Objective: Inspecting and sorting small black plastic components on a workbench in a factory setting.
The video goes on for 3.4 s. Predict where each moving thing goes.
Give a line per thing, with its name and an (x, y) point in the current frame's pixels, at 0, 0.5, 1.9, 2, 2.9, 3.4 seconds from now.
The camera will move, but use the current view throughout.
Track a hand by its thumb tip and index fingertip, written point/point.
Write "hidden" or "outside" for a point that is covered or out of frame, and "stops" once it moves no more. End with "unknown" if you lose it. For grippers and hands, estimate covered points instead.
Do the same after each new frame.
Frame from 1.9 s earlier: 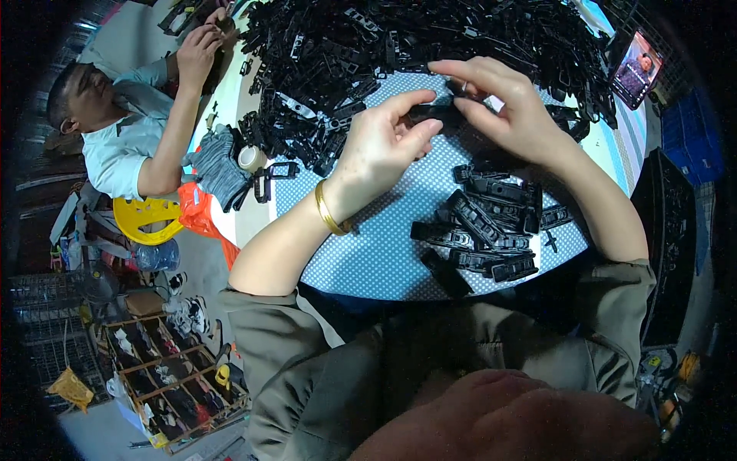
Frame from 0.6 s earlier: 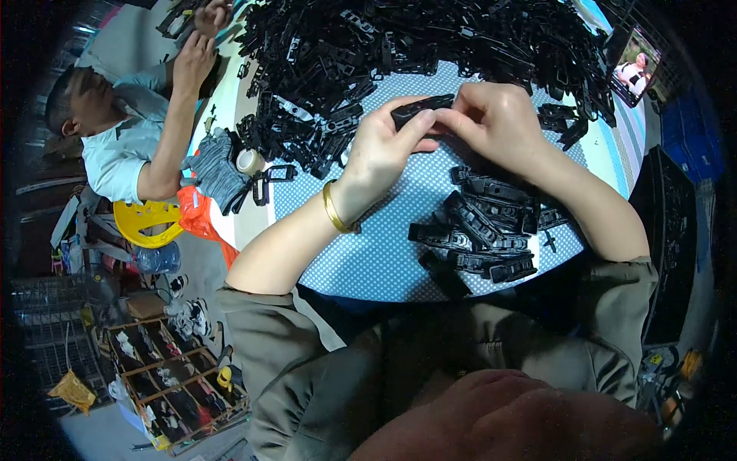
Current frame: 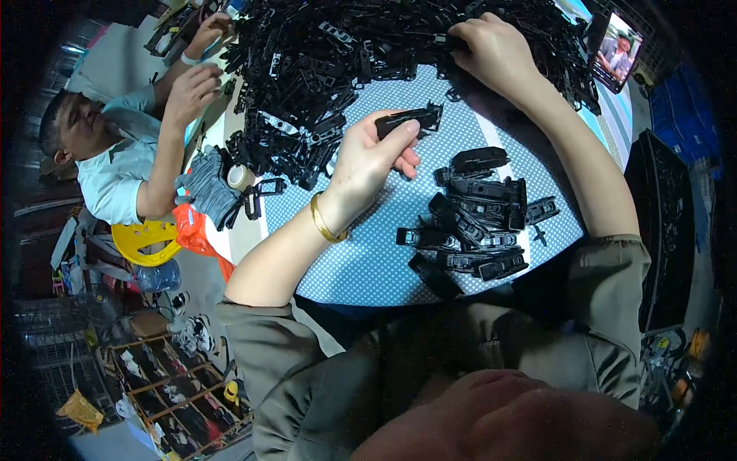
black plastic buckle component: (409, 121) (414, 118) (398, 109) (403, 113) (420, 182) (420, 182)
left hand: (413, 124)/(417, 132) (397, 113)/(404, 109) (392, 112)/(393, 82) (398, 111)/(401, 83) (392, 121)/(389, 103) (385, 108)/(393, 101)
right hand: (459, 49)/(451, 30) (455, 42)/(460, 26) (423, 113)/(415, 97) (437, 97)/(429, 95) (433, 115)/(421, 97) (455, 50)/(443, 42)

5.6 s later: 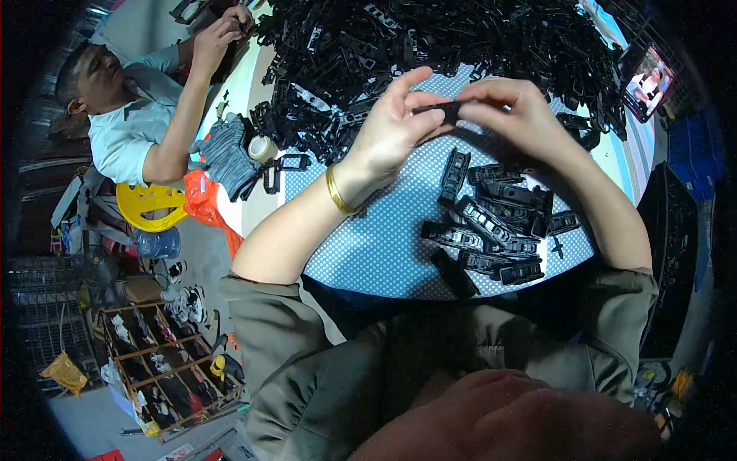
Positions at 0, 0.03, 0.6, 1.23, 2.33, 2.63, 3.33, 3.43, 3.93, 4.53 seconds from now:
black plastic buckle component: (438, 112) (452, 116) (461, 134) (463, 113) (469, 118) (465, 158) (470, 166) stops
black plastic buckle component: hidden hidden hidden hidden hidden hidden (446, 76) (427, 76) (461, 96) (462, 134)
left hand: (437, 113)/(424, 75) (437, 114)/(427, 79) (456, 135)/(460, 115) (433, 104)/(449, 98) (393, 99)/(361, 46) (376, 175)/(330, 110) (447, 85)/(452, 63) (431, 85)/(433, 64) (466, 113)/(462, 76) (456, 137)/(465, 122)
right hand: (469, 105)/(462, 92) (471, 99)/(464, 90) (456, 52)/(455, 41) (470, 127)/(459, 100) (490, 121)/(479, 104) (485, 160)/(473, 143) (512, 91)/(503, 73) (505, 108)/(499, 84) (482, 109)/(474, 79) (498, 100)/(491, 83)

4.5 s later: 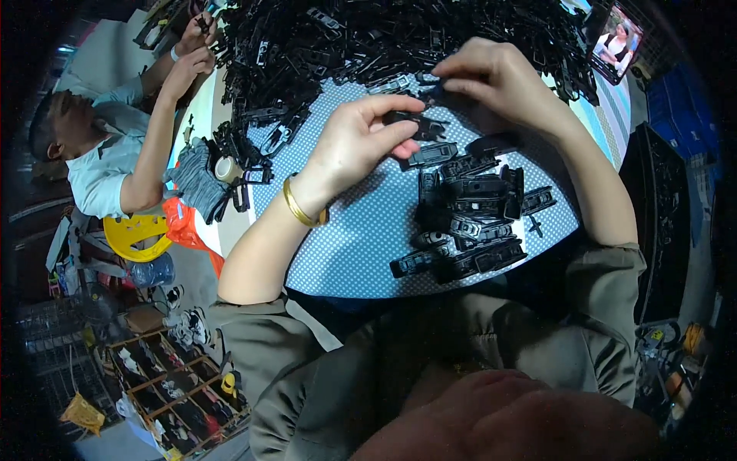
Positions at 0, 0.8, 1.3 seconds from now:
black plastic buckle component: (417, 124) (403, 97) (398, 92)
left hand: (410, 128)/(420, 112) (388, 96)/(400, 84) (394, 99)/(388, 73)
right hand: (451, 83)/(442, 67) (429, 91)/(427, 72) (432, 82)/(430, 62)

